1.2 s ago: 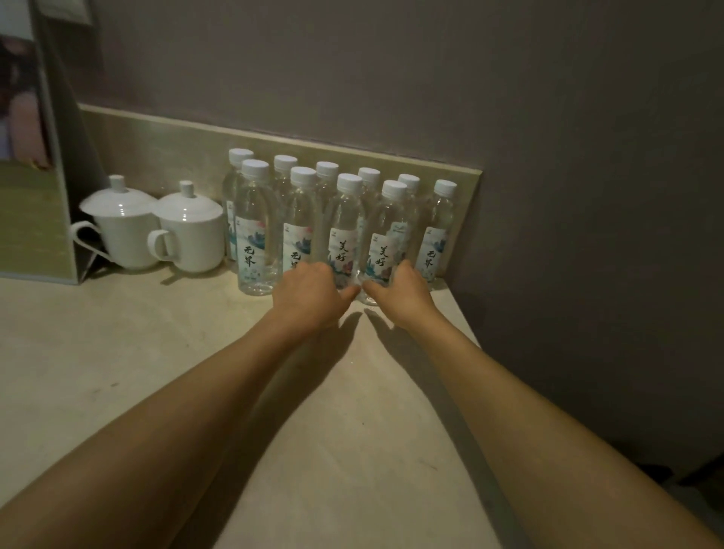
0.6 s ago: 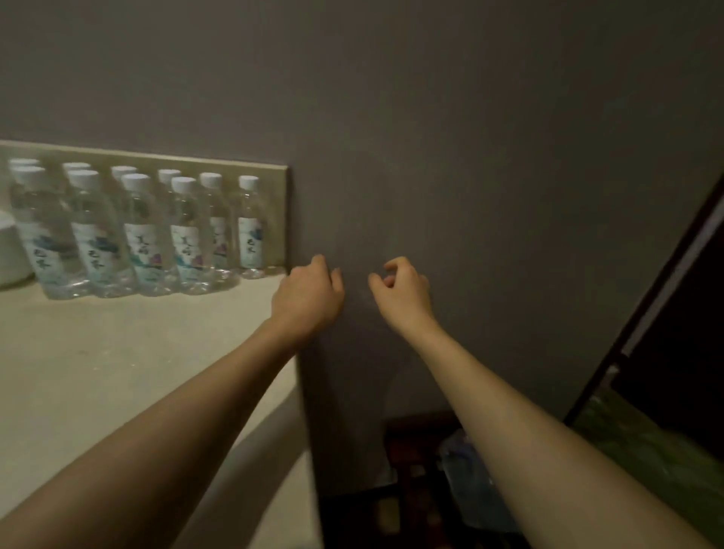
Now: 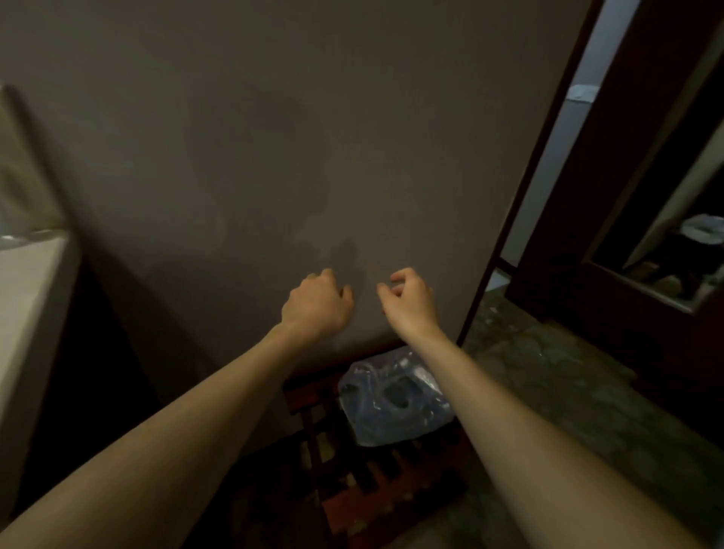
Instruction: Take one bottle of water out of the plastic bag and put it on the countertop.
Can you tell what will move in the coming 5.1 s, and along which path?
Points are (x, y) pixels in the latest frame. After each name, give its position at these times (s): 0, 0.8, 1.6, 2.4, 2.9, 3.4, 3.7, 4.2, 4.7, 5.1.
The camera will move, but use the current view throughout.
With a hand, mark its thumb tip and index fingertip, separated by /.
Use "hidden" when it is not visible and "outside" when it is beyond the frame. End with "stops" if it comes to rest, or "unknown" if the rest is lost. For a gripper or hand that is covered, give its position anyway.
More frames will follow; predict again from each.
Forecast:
clear water bottle with white cap: hidden hidden (427, 361) (422, 368) (419, 373) (418, 376) (418, 364) (411, 343) (376, 319) (329, 279)
clear plastic bag: (393, 397) (390, 407) (375, 432) (375, 416) (378, 415) (387, 404) (390, 397) (399, 379) stops
left hand: (348, 281)/(332, 284) (409, 345)/(406, 359) (415, 397)/(412, 403) unknown
right hand: (378, 281)/(387, 278) (426, 341)/(428, 344) (451, 370)/(461, 378) (448, 379)/(453, 386) (451, 376)/(454, 382) (454, 377)/(456, 385) (450, 382)/(455, 387) (430, 355)/(430, 372) (370, 319)/(366, 329) (324, 289)/(327, 288)

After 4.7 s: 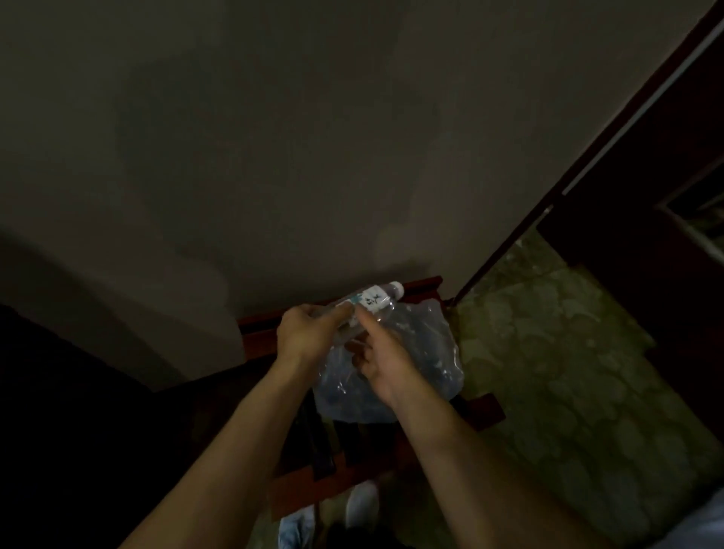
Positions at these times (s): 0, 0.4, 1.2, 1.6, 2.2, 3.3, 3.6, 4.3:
clear water bottle with white cap: (362, 307) (266, 254) hidden hidden hidden hidden hidden hidden
left hand: (354, 304)/(339, 315) (249, 289)/(240, 293) unknown
right hand: (352, 306)/(346, 313) (253, 277)/(269, 263) unknown

